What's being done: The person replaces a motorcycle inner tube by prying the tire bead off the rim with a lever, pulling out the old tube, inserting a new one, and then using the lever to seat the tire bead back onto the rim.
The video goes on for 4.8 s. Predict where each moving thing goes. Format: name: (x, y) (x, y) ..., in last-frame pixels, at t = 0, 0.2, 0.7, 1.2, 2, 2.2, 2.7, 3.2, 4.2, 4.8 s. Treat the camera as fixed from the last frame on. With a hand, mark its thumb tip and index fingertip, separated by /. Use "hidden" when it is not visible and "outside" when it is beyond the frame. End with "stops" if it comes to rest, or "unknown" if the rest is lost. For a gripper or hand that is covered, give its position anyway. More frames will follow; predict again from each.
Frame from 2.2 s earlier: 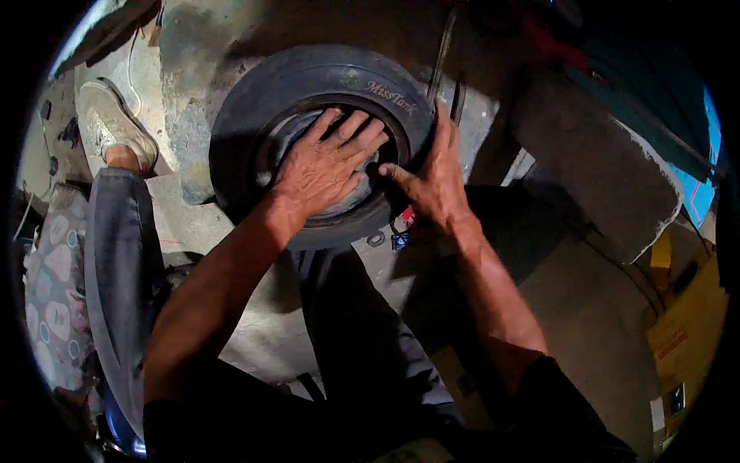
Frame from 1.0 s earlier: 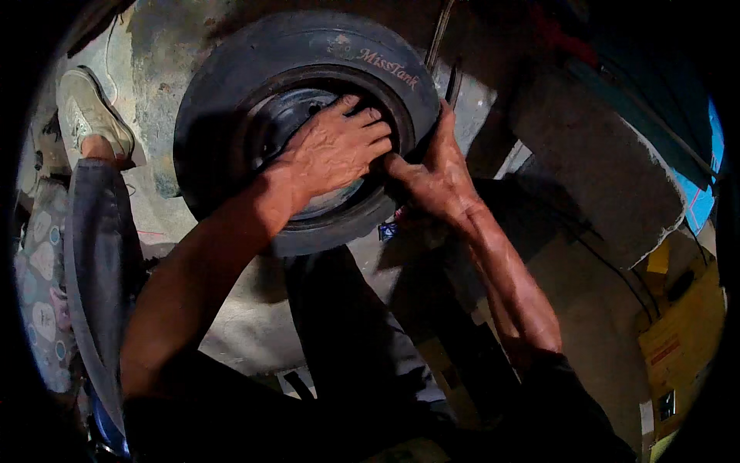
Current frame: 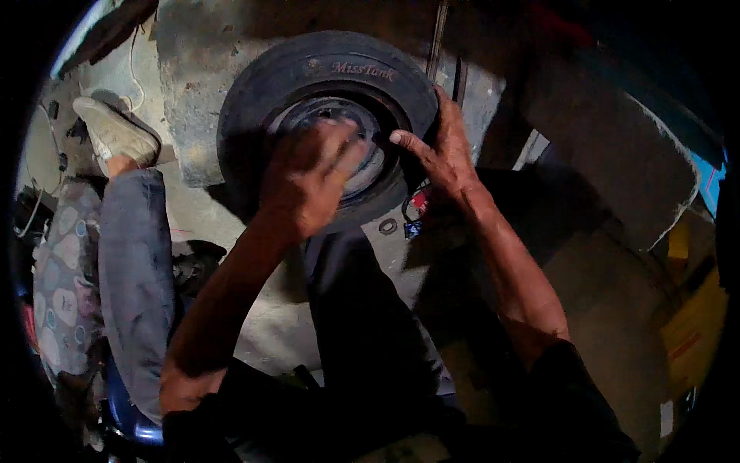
black tire on steel wheel rim: (328, 139) (318, 139) (253, 97) (247, 95) (245, 110) (243, 112) stops
left hand: (337, 179)/(355, 137) (255, 120)/(215, 73) (202, 117)/(116, 102) (292, 140)/(278, 109) (292, 165)/(288, 152) (293, 157)/(289, 146) (291, 166)/(285, 159) (186, 99)/(133, 89) (197, 112)/(149, 89) (190, 100)/(142, 85)
right hand: (396, 138)/(437, 86) (385, 127)/(426, 83) (304, 41)/outside (349, 68)/(369, 50) (330, 55)/(366, 38) (331, 58)/(364, 41) (340, 69)/(369, 50) (314, 36)/(342, 29) (328, 51)/(348, 40) (321, 42)/(345, 30)

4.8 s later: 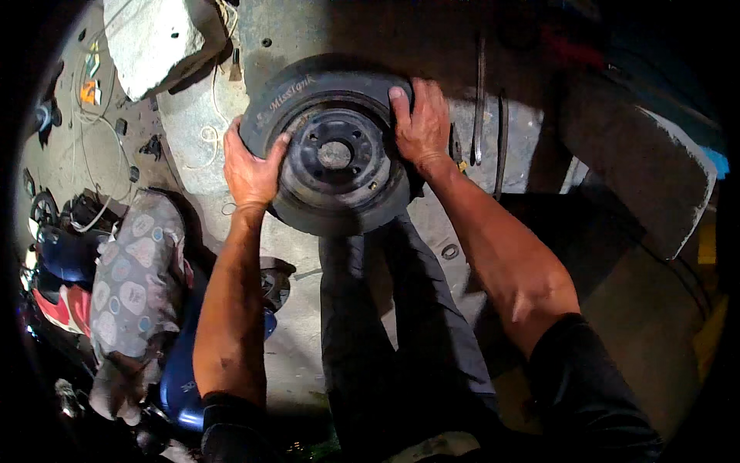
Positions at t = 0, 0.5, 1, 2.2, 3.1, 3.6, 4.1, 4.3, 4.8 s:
black tire on steel wheel rim: (334, 152) (333, 154) (338, 147) (326, 143) (336, 118) (334, 119) (350, 121) (354, 117) (345, 128)
shiny steel tire lever: (480, 98) (480, 98) (480, 98) (476, 94) (426, 163) (371, 160) (369, 152) (379, 207) (303, 252)
left hand: (285, 135)/(239, 118) (279, 129)/(239, 108) (367, 151)/(379, 115) (274, 175)/(227, 171) (286, 156)/(238, 151) (284, 157)/(239, 155) (304, 156)/(260, 151) (307, 150)/(264, 141) (297, 161)/(252, 140)
right hand: (392, 93)/(409, 81) (383, 125)/(405, 68) (383, 126)/(409, 67) (469, 96)/(484, 89) (441, 168)/(436, 152) (385, 153)/(366, 149) (382, 148)/(371, 147) (357, 207)/(349, 198) (290, 253)/(305, 215)

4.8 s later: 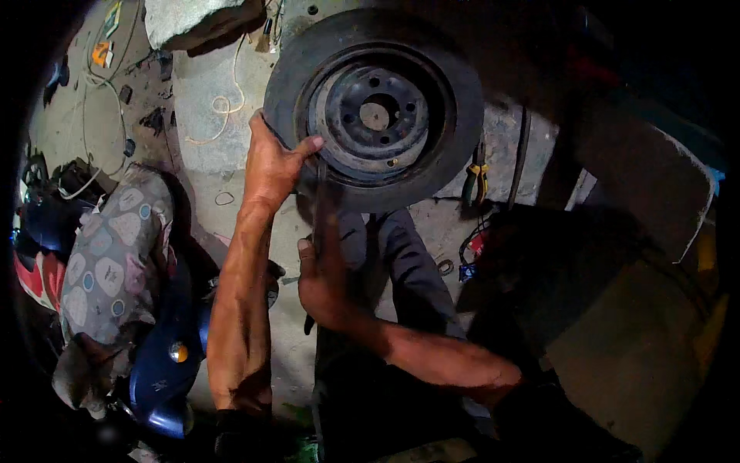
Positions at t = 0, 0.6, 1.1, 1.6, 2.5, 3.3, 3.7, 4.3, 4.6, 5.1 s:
shiny steel tire lever: (317, 237) (309, 232) (437, 174) (416, 80) (476, 181) (405, 112) (441, 186) (467, 204) (469, 206) (381, 240)
left hand: (319, 139)/(271, 112) (298, 105)/(256, 103) (306, 110)/(261, 108) (311, 94)/(266, 93) (319, 98)/(267, 101) (311, 105)/(265, 109) (317, 95)/(268, 99) (317, 96)/(261, 94) (338, 139)/(261, 134) (276, 127)/(248, 126)
right hand: (301, 239)/(322, 198) (310, 231)/(326, 202) (475, 191)/(471, 180) (447, 99)/(439, 95) (476, 204)/(464, 184) (429, 133)/(426, 134) (437, 205)/(427, 187) (467, 222)/(445, 185) (467, 219)/(445, 186) (377, 247)/(386, 214)

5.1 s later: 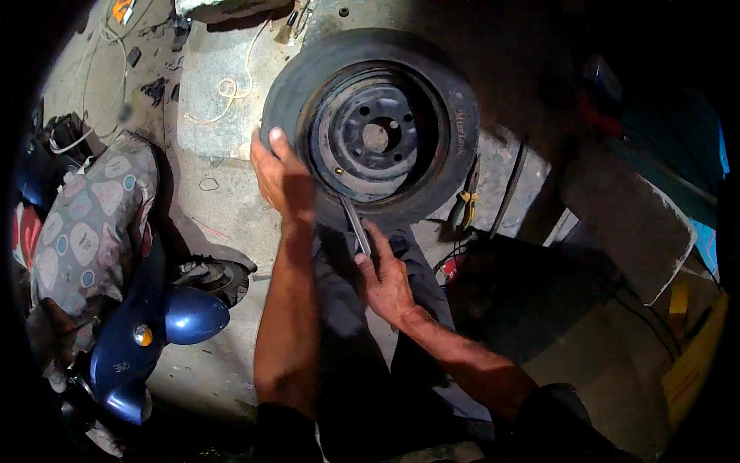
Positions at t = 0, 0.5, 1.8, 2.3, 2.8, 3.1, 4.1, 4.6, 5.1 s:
black tire on steel wheel rim: (372, 133) (372, 135) (371, 129) (370, 130) (373, 142) (378, 141) (377, 146) (385, 149) (396, 119)
shiny steel tire lever: (365, 252) (380, 297) (470, 117) (432, 120) (467, 246) (467, 247) (427, 264) (422, 270) (367, 250)
left hand: (282, 122)/(252, 115) (276, 126)/(257, 124) (340, 128)/(274, 106) (340, 125)/(274, 104) (344, 126)/(283, 104) (341, 124)/(282, 101) (316, 181)/(278, 183) (322, 177)/(277, 166) (305, 103)/(281, 98)
right hand: (360, 259)/(372, 227) (376, 307)/(381, 305) (495, 107)/(467, 105) (431, 135)/(435, 133) (475, 255)/(462, 225) (478, 272)/(468, 234) (429, 276)/(428, 250) (423, 282)/(425, 254) (363, 267)/(380, 232)

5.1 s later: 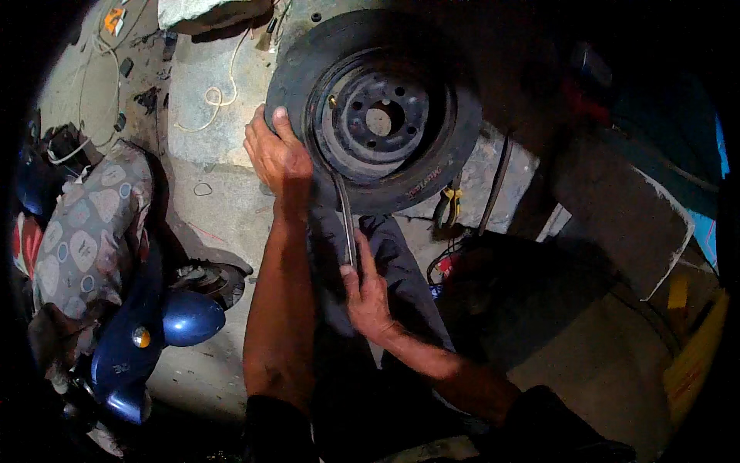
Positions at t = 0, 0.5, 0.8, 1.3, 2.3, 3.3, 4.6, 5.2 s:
black tire on steel wheel rim: (377, 117) (384, 114) (381, 116) (381, 115) (378, 115) (384, 124) stops
shiny steel tire lever: (351, 248) (350, 242) (355, 248) (466, 196) (460, 170) (403, 250) (406, 25) (407, 24)
left hand: (285, 106)/(264, 102) (293, 111)/(267, 106) (296, 113)/(268, 109) (298, 109)/(269, 104) (324, 120)/(321, 89) (336, 121)/(328, 87) (320, 132)/(280, 118) (324, 140)/(284, 124)
right hand: (347, 264)/(365, 229) (337, 258)/(345, 249) (346, 266)/(349, 262) (472, 213)/(468, 195) (463, 191)/(435, 179) (402, 270)/(410, 243) (413, 26)/(425, 24) (400, 36)/(420, 25)

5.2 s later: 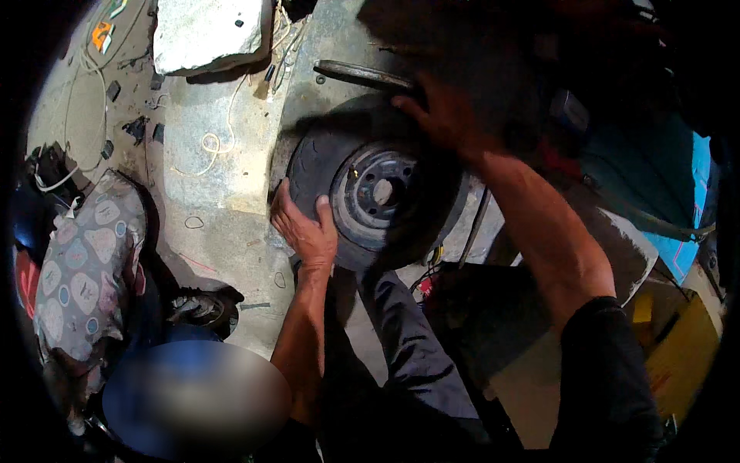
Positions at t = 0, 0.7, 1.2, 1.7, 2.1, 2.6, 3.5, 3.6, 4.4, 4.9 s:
black tire on steel wheel rim: (379, 188) (356, 201) (337, 199) (343, 194) (325, 207) (323, 199) (324, 208) stops
shiny steel tire lever: (402, 84) (417, 118) (436, 145) (441, 377) (449, 351) (467, 268) (387, 202) (380, 204) (375, 273) (349, 328)
left hand: (323, 197)/(285, 181) (300, 239)/(295, 240) (271, 215)/(265, 212) (277, 217)/(269, 207) (266, 224)/(265, 209) (266, 206)/(268, 199) (274, 216)/(270, 200) (275, 215)/(272, 198) (276, 215)/(270, 196) (277, 216)/(264, 199)
right hand: (396, 100)/(414, 83) (390, 125)/(420, 100) (411, 152)/(438, 147) (435, 387)/(438, 379) (433, 402)/(434, 396) (489, 303)/(485, 288) (399, 203)/(399, 190) (386, 208)/(391, 198) (379, 292)/(376, 285) (344, 338)/(350, 336)

